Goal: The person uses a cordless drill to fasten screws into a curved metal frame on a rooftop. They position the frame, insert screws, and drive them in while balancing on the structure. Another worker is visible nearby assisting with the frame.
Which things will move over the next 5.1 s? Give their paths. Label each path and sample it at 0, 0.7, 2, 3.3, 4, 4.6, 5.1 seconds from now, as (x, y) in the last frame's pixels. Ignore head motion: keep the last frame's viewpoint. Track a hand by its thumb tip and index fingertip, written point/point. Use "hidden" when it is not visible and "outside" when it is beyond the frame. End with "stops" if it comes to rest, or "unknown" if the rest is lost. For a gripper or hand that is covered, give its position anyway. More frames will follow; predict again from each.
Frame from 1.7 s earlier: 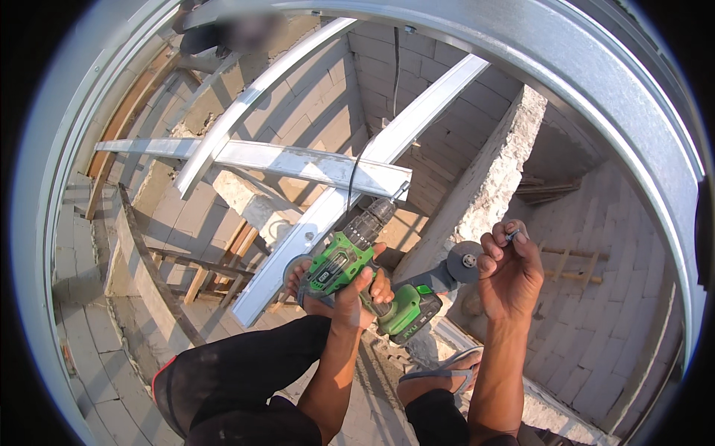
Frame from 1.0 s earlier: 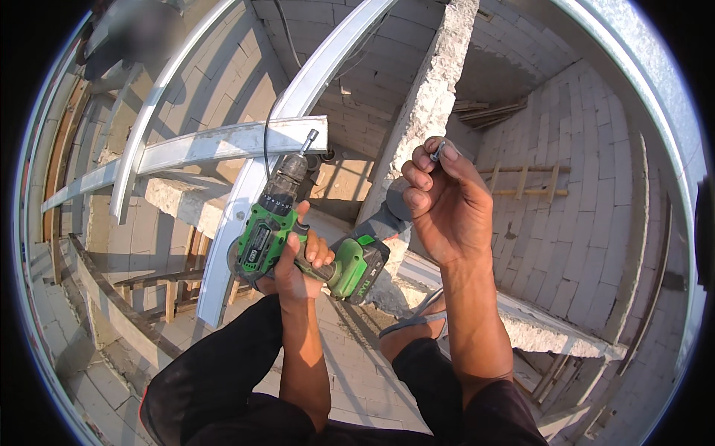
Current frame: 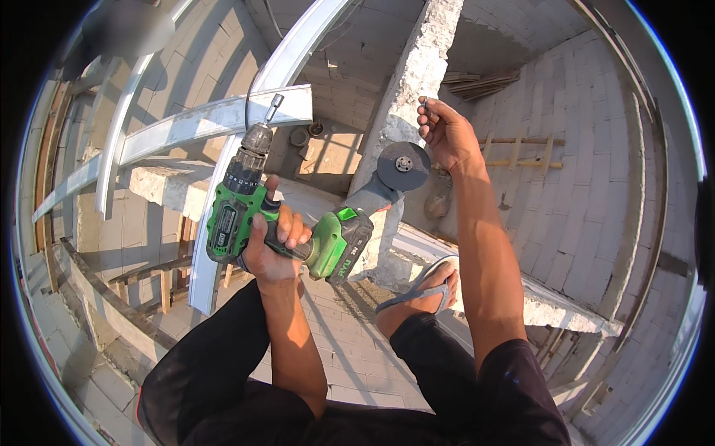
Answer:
green cordless drill: (244, 214) (252, 211) (254, 212) (238, 215) (239, 219) (201, 246) (214, 242)
small metal screw: (427, 109) (441, 91) (411, 87) (437, 107) hidden hidden hidden
left hand: (251, 214)/(275, 176) (258, 214)/(281, 178) (266, 212)/(288, 180) (245, 216)/(268, 176) (245, 220)/(265, 186) (177, 250)/(197, 203) (195, 238)/(220, 188)
right hand: (428, 101)/(421, 100) (451, 84)/(443, 88) (415, 86)/(414, 82) (425, 113)/(428, 112) (248, 34)/outside (377, 258)/(381, 250) (369, 258)/(373, 249)

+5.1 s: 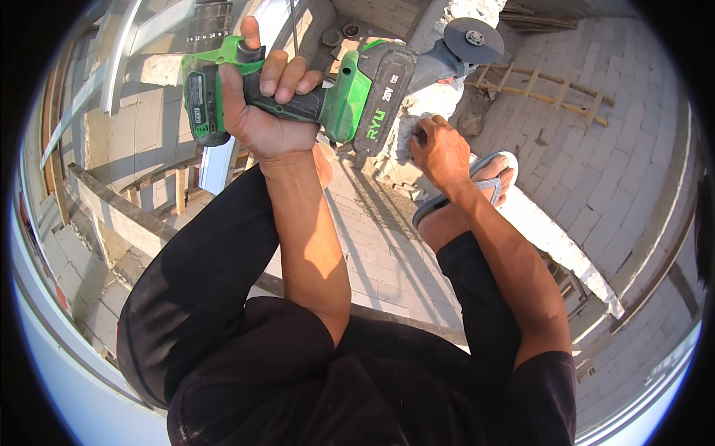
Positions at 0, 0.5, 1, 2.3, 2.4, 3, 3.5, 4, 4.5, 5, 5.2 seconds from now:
green cordless drill: (235, 84) (226, 90) (232, 84) (596, 405) (594, 408) outside outside hidden hidden hidden hidden
small metal screw: hidden (449, 42) (483, 8) hidden hidden hidden hidden hidden hidden hidden hidden
left hand: (210, 80)/(252, 21) (218, 83)/(250, 31) (231, 79)/(262, 32) (530, 443)/(589, 385) (531, 445)/(585, 387) outside/(579, 425) unknown
right hand: (414, 140)/(420, 131) (463, 50)/(454, 40) (490, 11)/(485, 2) unknown

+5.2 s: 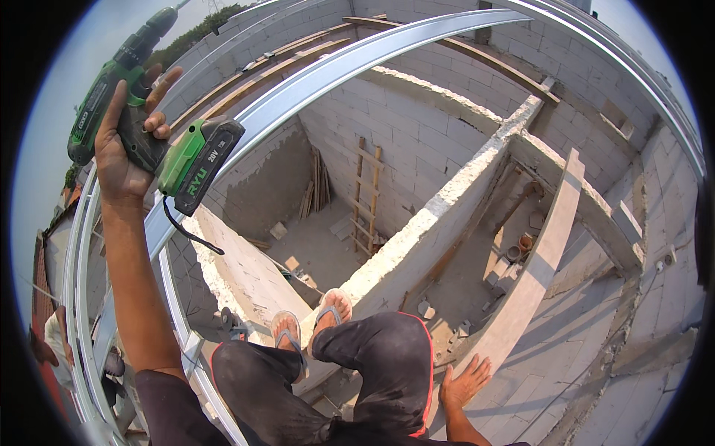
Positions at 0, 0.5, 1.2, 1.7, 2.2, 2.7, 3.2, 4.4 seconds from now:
green cordless drill: (128, 117) (190, 130) (207, 126) (245, 171) (179, 124) hidden hidden hidden
small metal screw: (185, 2) (233, 38) (275, 74) (264, 77) (202, 59) (154, 35) (152, 14) (131, 32)
left hand: (120, 95)/(153, 74) (193, 117)/(210, 112) (212, 112)/(232, 113) (257, 143)/(279, 162) (112, 153)/(150, 116) outside unknown
right hand: (450, 368)/(481, 356) (448, 376)/(478, 361) (453, 377)/(480, 361) (483, 276)/(503, 237) (153, 295)/(211, 210) unknown

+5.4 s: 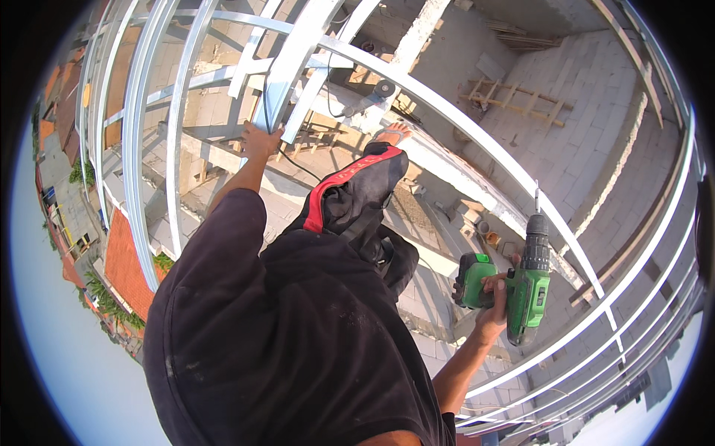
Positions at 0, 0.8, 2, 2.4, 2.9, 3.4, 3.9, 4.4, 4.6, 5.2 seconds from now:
green cordless drill: (523, 290) (539, 147) (517, 68) (514, 6) outside (368, 15) (376, 16) (366, 23) stops
small metal screw: (537, 185) (509, 73) (438, 16) outside (328, 8) (324, 42) (346, 50) (346, 55) stops
black power cable: (279, 151) (313, 103) stops
left hand: (283, 132)/(245, 123) (278, 143)/(247, 135) (289, 140)/(261, 135) (291, 141)/(264, 135) (293, 132)/(266, 127) (298, 107)/(264, 131) (391, 47)/(384, 63) (386, 48)/(382, 62) stops
right hand: (500, 279)/(513, 265) (517, 144)/(522, 132) (495, 84)/(493, 69) (489, 30)/(488, 19) (420, 28)/(436, 24) (379, 23)/(374, 17) (387, 27)/(383, 22) (373, 33)/(376, 28) (373, 32)/(372, 28) (378, 23)/(369, 27)

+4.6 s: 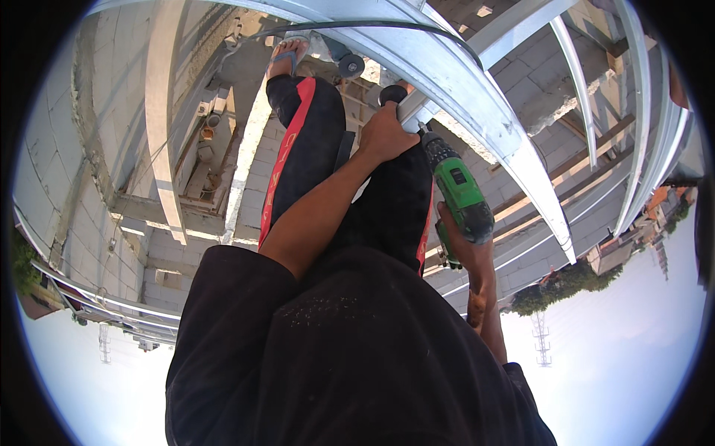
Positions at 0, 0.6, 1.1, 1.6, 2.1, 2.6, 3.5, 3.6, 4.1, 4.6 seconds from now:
green cordless drill: (458, 190) (455, 191) (451, 195) (455, 190) (452, 198) (449, 189) (473, 260) (475, 259) (537, 172) (520, 131)
left hand: (416, 135)/(396, 113) (417, 136)/(397, 114) (418, 136)/(397, 114) (416, 135)/(396, 113) (414, 136)/(393, 112) (412, 135)/(393, 112) (306, 108)/(288, 92) (264, 88)/(249, 80) (297, 40)/outside (290, 28)/outside
right hand: (440, 207)/(446, 196) (448, 212)/(449, 190) (449, 212)/(450, 195) (449, 204)/(466, 198) (449, 202)/(468, 196) (447, 197)/(461, 186) (460, 258)/(467, 252) (463, 257)/(471, 252) (520, 170)/(562, 167) (523, 141)/(542, 134)

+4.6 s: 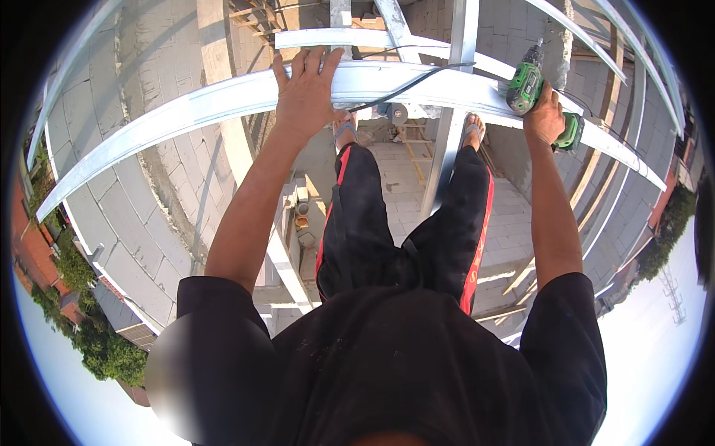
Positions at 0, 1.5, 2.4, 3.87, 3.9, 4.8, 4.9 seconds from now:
green cordless drill: (530, 91) (511, 54) (559, 127) (430, 312) (432, 315) (398, 331) (394, 327)
left hand: (341, 109)/(338, 51) (285, 80)/(295, 36) (303, 88)/(311, 40) (252, 292)/(252, 289) (251, 293)/(251, 288) (242, 256)/(244, 233) (248, 251)/(251, 228)
right hand: (537, 98)/(545, 82) (514, 71)/(522, 66) (530, 82)/(544, 77) (416, 317)/(418, 314) (417, 320)/(420, 319) (387, 338)/(400, 329) (382, 335)/(397, 326)

